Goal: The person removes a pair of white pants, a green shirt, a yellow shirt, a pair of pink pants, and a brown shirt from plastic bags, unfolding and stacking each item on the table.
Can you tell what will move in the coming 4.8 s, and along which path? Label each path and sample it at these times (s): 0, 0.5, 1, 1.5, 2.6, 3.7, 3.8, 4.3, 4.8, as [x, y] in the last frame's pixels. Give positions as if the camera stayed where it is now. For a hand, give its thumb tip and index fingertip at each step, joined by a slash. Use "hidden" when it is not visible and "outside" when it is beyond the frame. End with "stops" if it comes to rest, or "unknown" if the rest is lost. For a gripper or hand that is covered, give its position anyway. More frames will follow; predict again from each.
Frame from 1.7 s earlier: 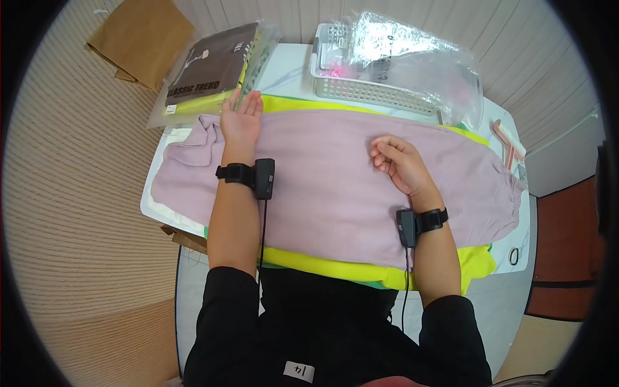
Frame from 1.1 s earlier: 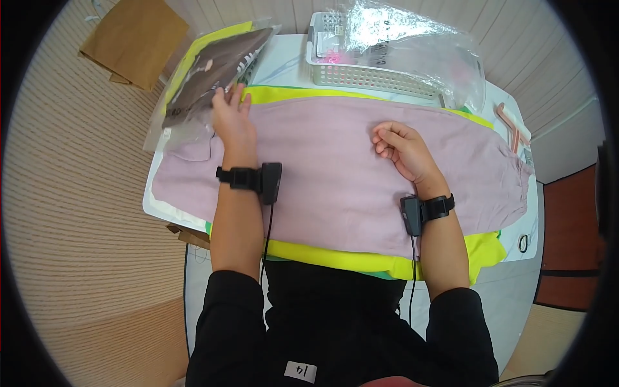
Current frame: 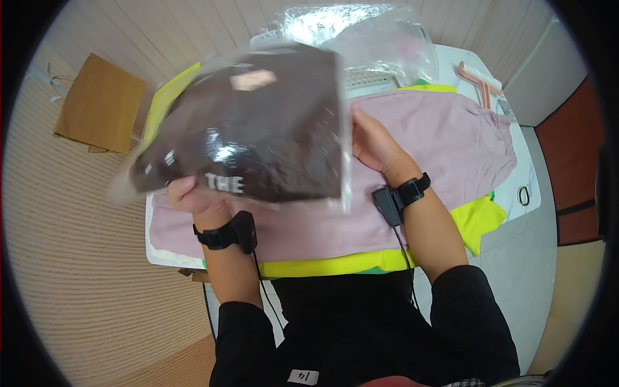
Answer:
brown printed T-shirt: [253, 131] [315, 133] [305, 136] [319, 118] [297, 110] [299, 108] [299, 109] [299, 110] [302, 120]
clear plastic zip bag: [250, 131] [315, 133] [305, 136] [316, 118] [297, 110] [297, 108] [297, 109] [297, 109] [301, 120]
left hand: [185, 183]/[178, 136] [235, 133]/[244, 122] [222, 131]/[231, 119] [272, 135]/[287, 129] [294, 143]/[294, 125] [324, 163]/[331, 177] [326, 164]/[332, 178] [327, 168]/[326, 179] [320, 189]/[316, 196]
right hand: [345, 117]/[332, 123] [403, 89]/[369, 83] [375, 107]/[359, 101] [381, 105]/[380, 84] [344, 135]/[335, 137] [334, 166]/[329, 169] [333, 168]/[328, 171] [335, 168]/[332, 170] [383, 104]/[382, 109]

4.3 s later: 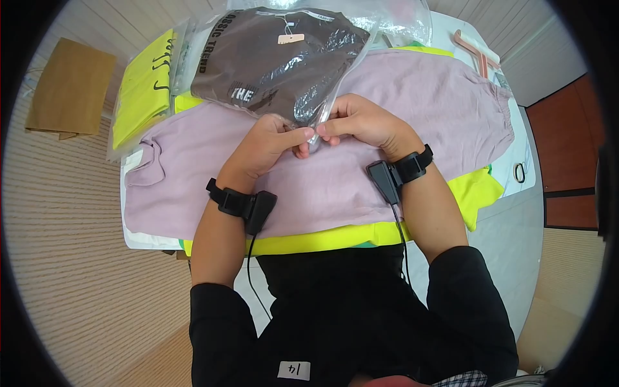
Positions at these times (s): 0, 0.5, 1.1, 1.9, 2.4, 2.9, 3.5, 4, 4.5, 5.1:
brown printed T-shirt: [277, 63] [281, 75] [292, 74] [290, 73] [290, 73] [287, 71] [267, 73] [285, 73] [372, 160] [355, 201]
clear plastic zip bag: [275, 63] [279, 75] [292, 74] [290, 73] [290, 73] [287, 71] [264, 74] [266, 76] [259, 68] [216, 85]
left hand: [310, 130]/[309, 142] [302, 154]/[297, 161] [306, 153]/[305, 161] [308, 156]/[310, 161] [308, 156]/[309, 160] [305, 147]/[309, 154] [302, 130]/[317, 146] [262, 92]/[310, 122] [204, 91]/[221, 71] [192, 107]/[201, 62]
right hand: [319, 129]/[315, 132] [374, 60]/[373, 66] [408, 50]/[398, 54] [402, 57]/[396, 57] [398, 62]/[395, 62] [362, 108]/[357, 104] [326, 115]/[313, 84] [366, 96]/[355, 81] [469, 166]/[471, 153] [360, 92]/[348, 70]

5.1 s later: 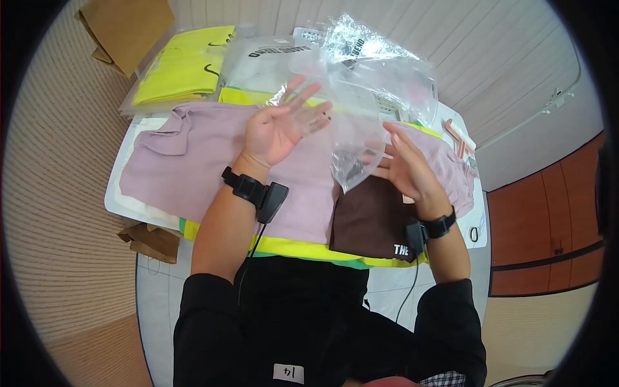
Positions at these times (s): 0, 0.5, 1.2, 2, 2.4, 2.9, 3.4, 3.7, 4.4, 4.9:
brown printed T-shirt: [375, 219] [375, 219] [375, 219] [375, 219] [375, 219] [379, 204] [408, 200] [485, 212] [384, 178] [386, 194]
clear plastic zip bag: [309, 97] [277, 81] [401, 48] [377, 58] [380, 72] stops
left hand: [282, 102]/[296, 74] [293, 127]/[311, 87] [292, 97]/[308, 97] [320, 129]/[324, 133] [327, 139]/[331, 142] [338, 170]/[347, 163] [345, 139]/[356, 134] outside unknown
right hand: [394, 142]/[382, 127] [365, 148]/[366, 134] [456, 72]/[458, 61] [356, 78]/[363, 76] [377, 126]/[372, 105] [427, 199]/[425, 173] [480, 172]/[481, 159] [559, 107]/[558, 90] unknown

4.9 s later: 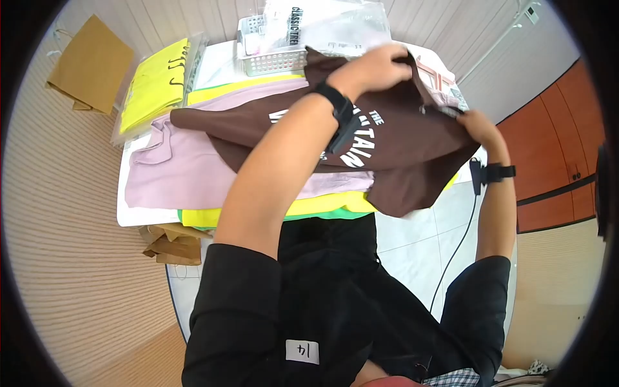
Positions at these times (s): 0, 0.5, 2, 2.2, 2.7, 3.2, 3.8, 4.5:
brown printed T-shirt: [348, 135] [320, 131] [309, 136] [317, 133] [309, 145] [315, 150] [313, 155] [314, 149]
left hand: [407, 74]/[406, 53] [176, 123]/[186, 105] [118, 159]/[110, 144] [144, 120]/[141, 108] [222, 144]/[209, 133] [225, 157]/[219, 143] [226, 201]/[220, 202] [286, 111]/[284, 115]
right hand: [459, 118]/[461, 119] [418, 93]/[427, 74] [449, 84]/[452, 79] [436, 76]/[440, 71] [402, 141]/[408, 122] [426, 159]/[426, 150] [340, 116]/[336, 110] [330, 93]/[326, 95]

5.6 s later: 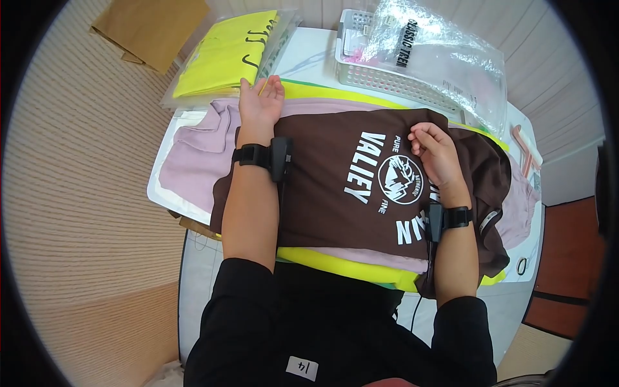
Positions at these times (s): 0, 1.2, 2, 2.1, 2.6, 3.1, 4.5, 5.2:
neon yellow T-shirt with black script: [226, 54] [239, 82] [342, 74] [355, 89] [349, 114] [348, 158] stops
clear plastic zip bag: [229, 56] [242, 86] [341, 82] [351, 95] [347, 120] [347, 165] stops
left hand: [244, 79]/[265, 78] [234, 85]/[241, 81] [263, 86]/[287, 66] [280, 87]/[297, 73] [302, 171]/[284, 119] [358, 285]/[376, 252] [376, 67]/[377, 66] [387, 80]/[387, 79]

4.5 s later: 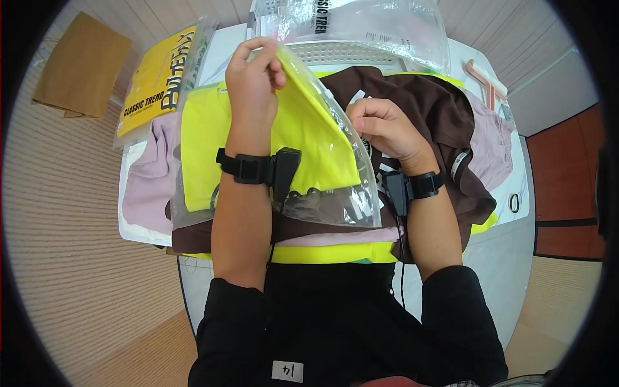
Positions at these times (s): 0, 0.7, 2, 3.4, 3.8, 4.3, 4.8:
neon yellow T-shirt with black script: [271, 140] [274, 143] [275, 139] [259, 139] [256, 139] [253, 144] [313, 129]
clear plastic zip bag: [273, 147] [274, 150] [275, 147] [264, 146] [260, 146] [258, 150] [286, 142]
left hand: [272, 43]/[274, 41] [288, 51]/[289, 50] [278, 44]/[271, 45] [350, 106]/[347, 120] [352, 105]/[348, 119] [360, 111]/[347, 123] [298, 82]/[296, 95]
right hand: [355, 121]/[353, 129] [367, 86]/[341, 112] [356, 132]/[334, 126] [355, 101]/[348, 92] [355, 97]/[347, 97] [330, 127]/[328, 100] [391, 100]/[381, 81]

